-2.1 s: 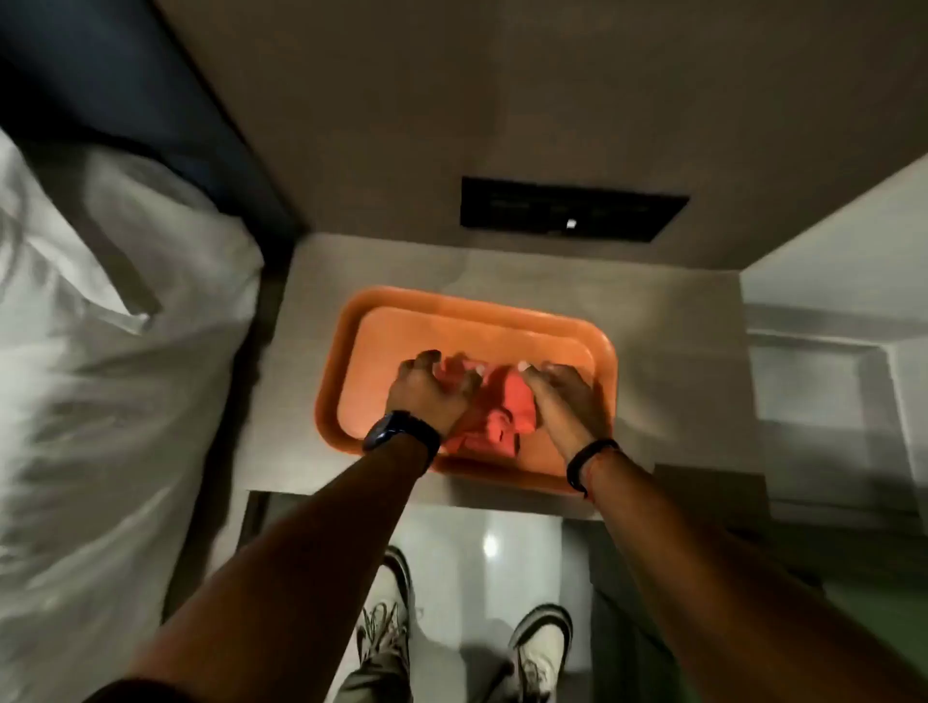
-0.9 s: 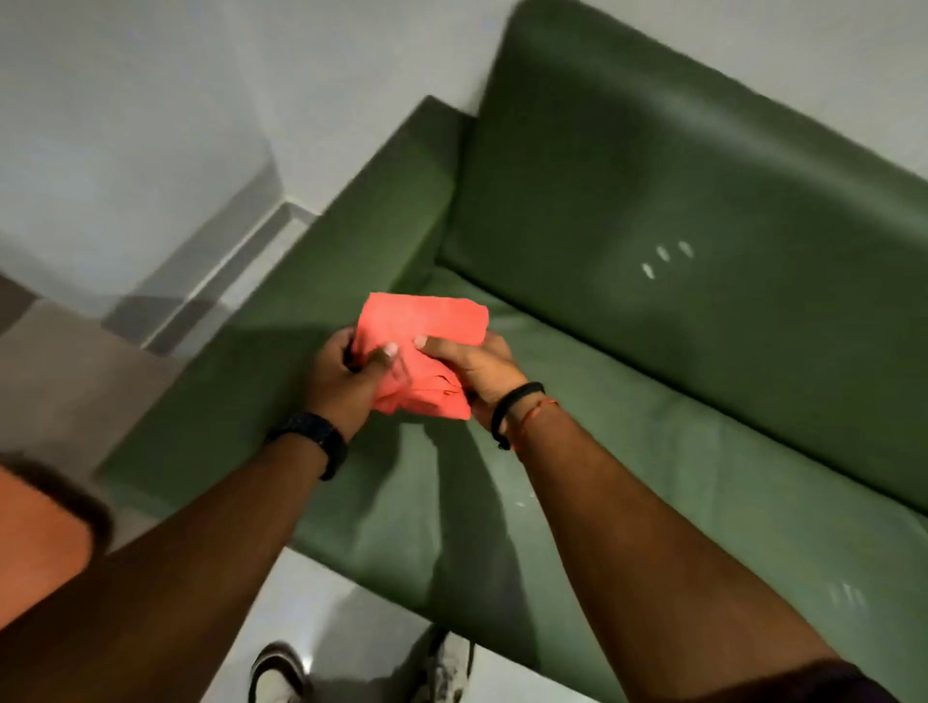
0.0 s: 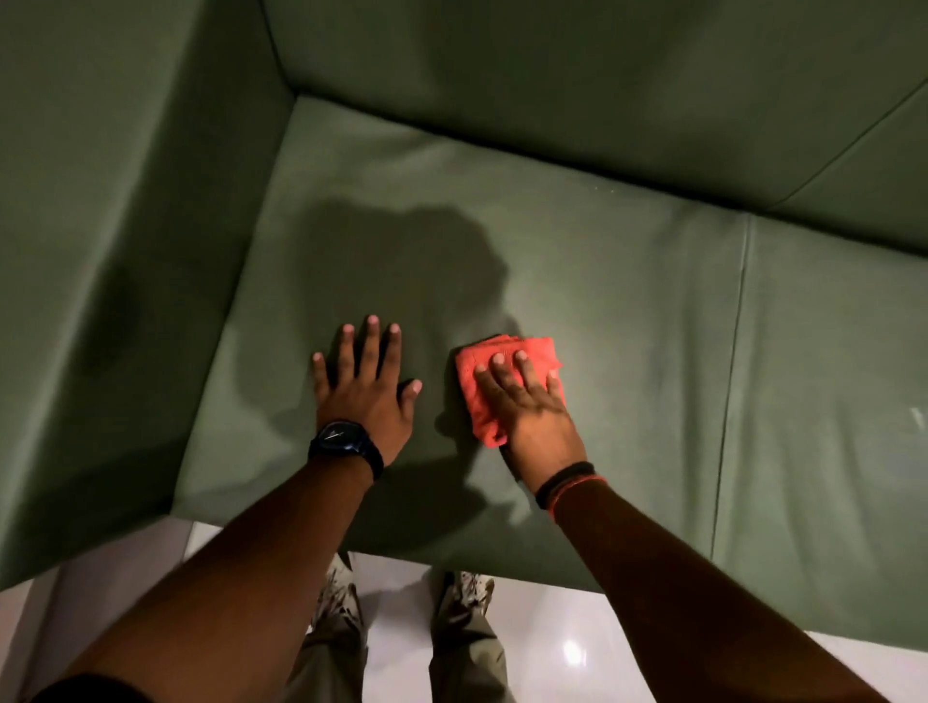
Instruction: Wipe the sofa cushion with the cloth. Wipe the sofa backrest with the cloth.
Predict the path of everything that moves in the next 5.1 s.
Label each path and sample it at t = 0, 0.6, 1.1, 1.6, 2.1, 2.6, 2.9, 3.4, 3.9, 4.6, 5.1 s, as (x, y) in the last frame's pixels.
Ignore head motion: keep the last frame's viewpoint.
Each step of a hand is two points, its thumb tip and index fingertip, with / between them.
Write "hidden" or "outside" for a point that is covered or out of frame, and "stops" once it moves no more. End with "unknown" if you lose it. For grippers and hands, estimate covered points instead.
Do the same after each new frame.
folded coral-red cloth: (508, 383) (502, 403) (539, 400) (529, 403) (530, 419) outside outside outside outside outside outside
left hand: (412, 382)/(391, 328) (416, 382)/(395, 329) (424, 389)/(406, 334) (425, 392)/(407, 336) (426, 393)/(406, 340) outside outside outside outside outside outside
right hand: (505, 412)/(483, 359) (483, 431)/(473, 379) (536, 428)/(515, 380) (513, 429)/(500, 378) (521, 465)/(500, 418) outside outside (595, 53)/outside outside (631, 35)/outside outside

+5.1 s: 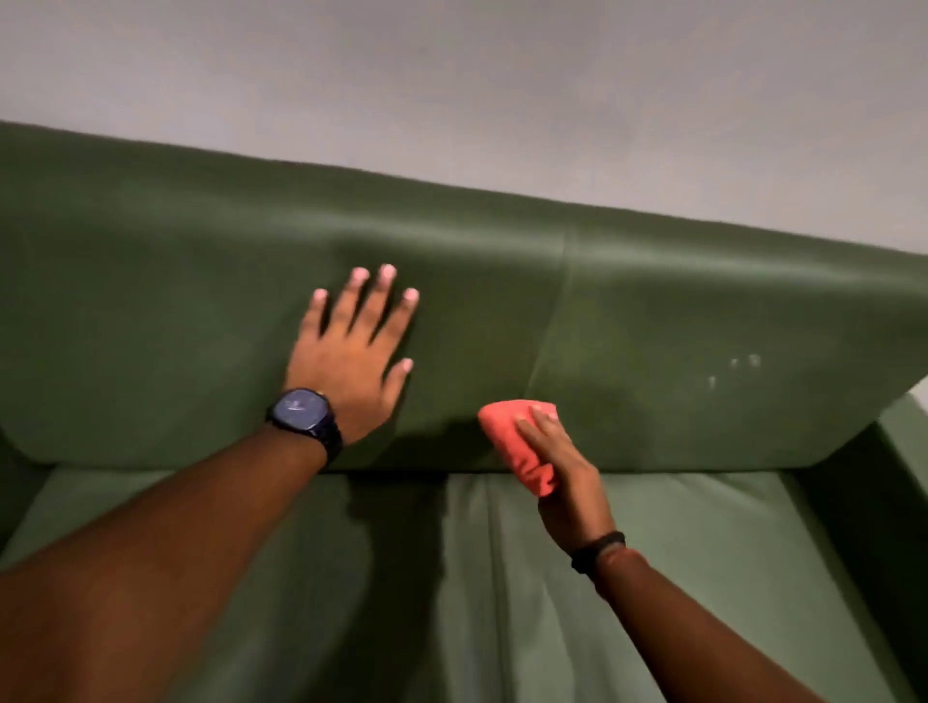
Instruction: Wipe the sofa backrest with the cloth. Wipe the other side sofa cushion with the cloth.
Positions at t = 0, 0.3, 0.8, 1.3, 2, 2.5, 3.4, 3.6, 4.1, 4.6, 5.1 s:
folded coral-red cloth: (519, 439) (843, 386) (809, 358) (735, 383) (746, 381) (747, 521) (715, 608) (701, 645) (725, 637) (714, 649) (717, 656)
left hand: (402, 360)/(403, 286) (668, 341)/(678, 270) (666, 361)/(688, 288) (651, 359)/(680, 293) (645, 364)/(671, 301) (649, 504)/(653, 444) (664, 667)/(628, 598) (664, 667)/(629, 598) (662, 668)/(628, 599) (663, 670)/(628, 601) (661, 658)/(619, 603)
right hand: (532, 451)/(520, 413) (826, 436)/(866, 376) (774, 399)/(809, 336) (710, 416)/(704, 372) (726, 416)/(730, 364) (760, 549)/(747, 497) (707, 630)/(692, 590) (711, 684)/(685, 644) (734, 676)/(708, 632) (717, 693)/(694, 649) (732, 689)/(705, 651)

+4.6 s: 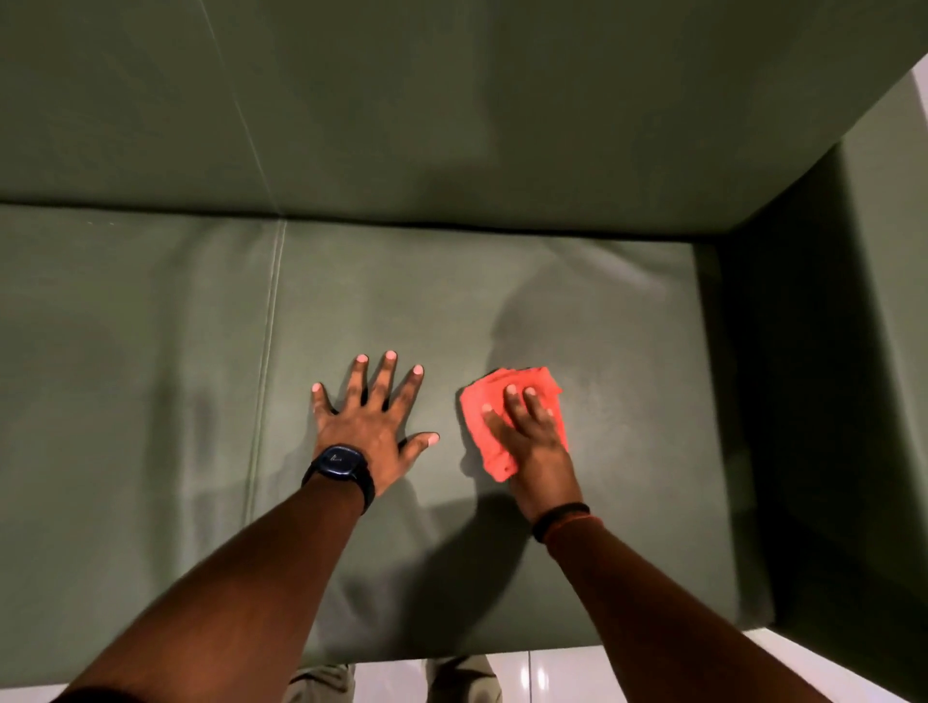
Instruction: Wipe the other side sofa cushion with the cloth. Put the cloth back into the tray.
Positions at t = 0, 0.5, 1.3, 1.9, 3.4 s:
folded coral-red cloth: (512, 416) (500, 419) hidden hidden outside

